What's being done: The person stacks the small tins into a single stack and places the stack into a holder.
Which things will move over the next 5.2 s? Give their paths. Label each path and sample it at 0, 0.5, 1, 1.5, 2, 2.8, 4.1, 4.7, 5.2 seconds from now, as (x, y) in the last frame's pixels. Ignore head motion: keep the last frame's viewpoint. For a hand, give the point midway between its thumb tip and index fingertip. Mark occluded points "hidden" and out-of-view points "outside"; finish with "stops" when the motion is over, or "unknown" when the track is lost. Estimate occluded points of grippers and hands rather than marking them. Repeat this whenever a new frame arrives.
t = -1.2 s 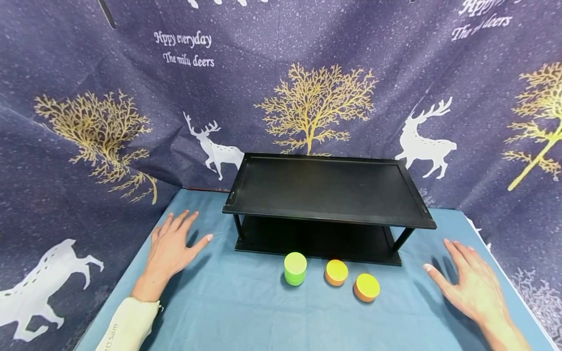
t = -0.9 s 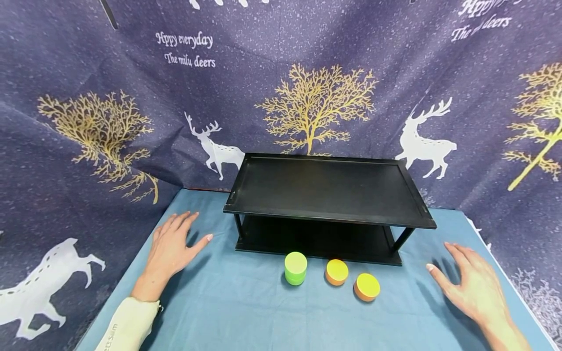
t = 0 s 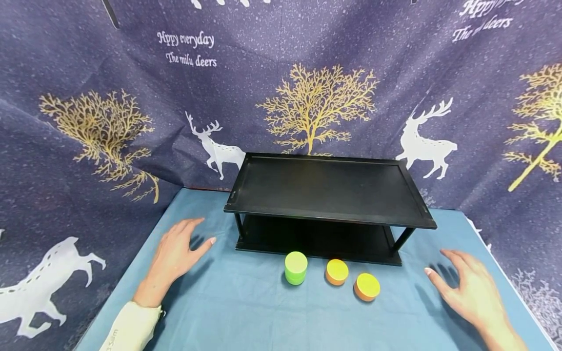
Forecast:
left hand: (206, 230) (212, 234) (220, 237) (226, 240) (236, 244) (251, 252) (273, 261) (283, 265) (288, 268)
right hand: (436, 261) (432, 263) (428, 264) (422, 262) (416, 264) (405, 267) (390, 270) (380, 273) (373, 277)

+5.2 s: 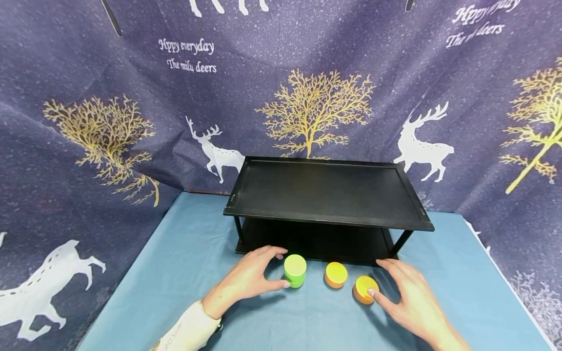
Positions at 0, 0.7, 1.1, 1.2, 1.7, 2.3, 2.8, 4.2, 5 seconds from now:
small orange tin: (366, 290) (366, 290) (366, 290) (366, 290) (366, 289) (366, 289) (366, 286) (361, 275) (355, 272)
left hand: (287, 270) (295, 272) (297, 275) stops
right hand: (372, 279) (363, 287) (363, 295) (363, 295) (362, 294) (362, 293) (362, 291) (358, 279) (350, 276)

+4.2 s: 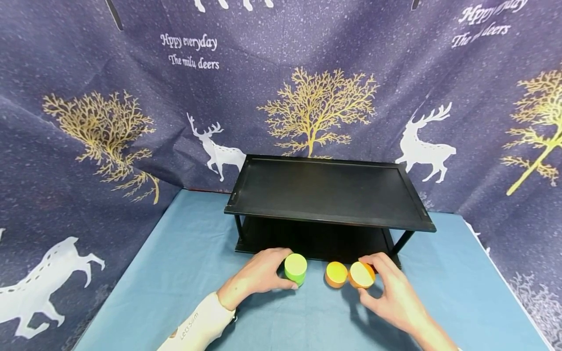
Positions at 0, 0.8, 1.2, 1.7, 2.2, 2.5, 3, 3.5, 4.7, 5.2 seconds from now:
small orange tin: (362, 275) (356, 272) (351, 271) (346, 271) (338, 271) (333, 271) (326, 270) (322, 268) (312, 258) (307, 256)
right hand: (359, 279) (352, 276) (348, 275) (342, 275) (334, 274) (329, 274) (323, 273) (319, 272) (310, 262) (305, 259)

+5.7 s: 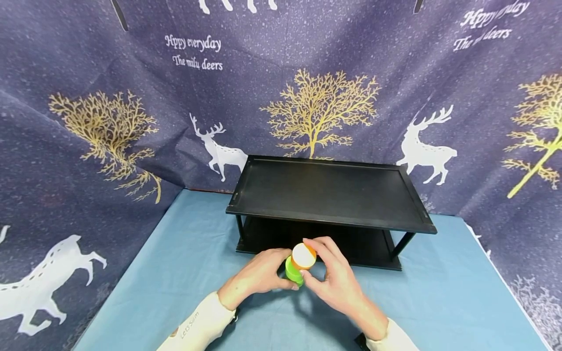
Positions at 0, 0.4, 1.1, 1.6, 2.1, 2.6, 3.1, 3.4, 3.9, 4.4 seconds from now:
right hand: (302, 258) (298, 259) (295, 260) (295, 260) (296, 260) (302, 261) (309, 261) (313, 262) (318, 262) (321, 266)

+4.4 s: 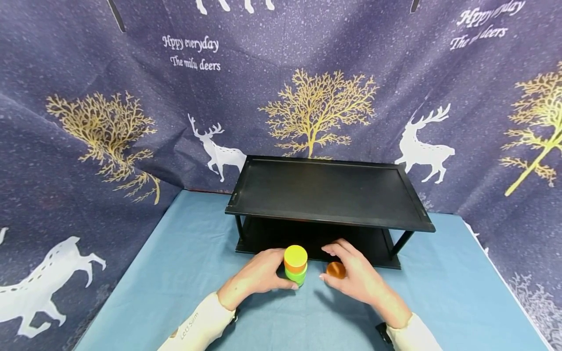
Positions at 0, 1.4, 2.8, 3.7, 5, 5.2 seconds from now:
small orange tin: (336, 272) (336, 274) (335, 274) (334, 269) (331, 263) (330, 262)
right hand: (321, 265) (330, 278) (329, 278) (328, 273) (323, 264) (322, 263)

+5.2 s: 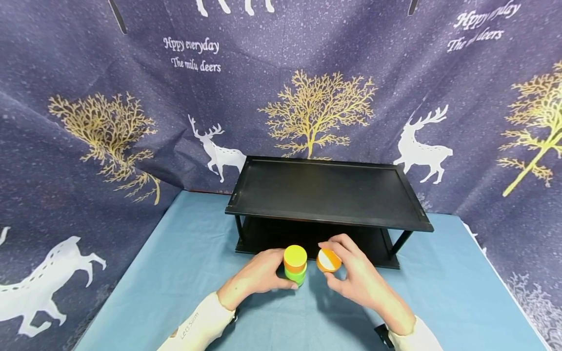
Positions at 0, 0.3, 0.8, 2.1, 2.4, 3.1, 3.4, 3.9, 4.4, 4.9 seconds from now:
small orange tin: (329, 260) (329, 259) (329, 257) (321, 253) (320, 253) (318, 251) (315, 250) (311, 248) (307, 247) (302, 247)
right hand: (322, 263) (321, 261) (322, 261) (314, 256) (314, 256) (311, 254) (308, 253) (304, 252) (300, 251) (296, 250)

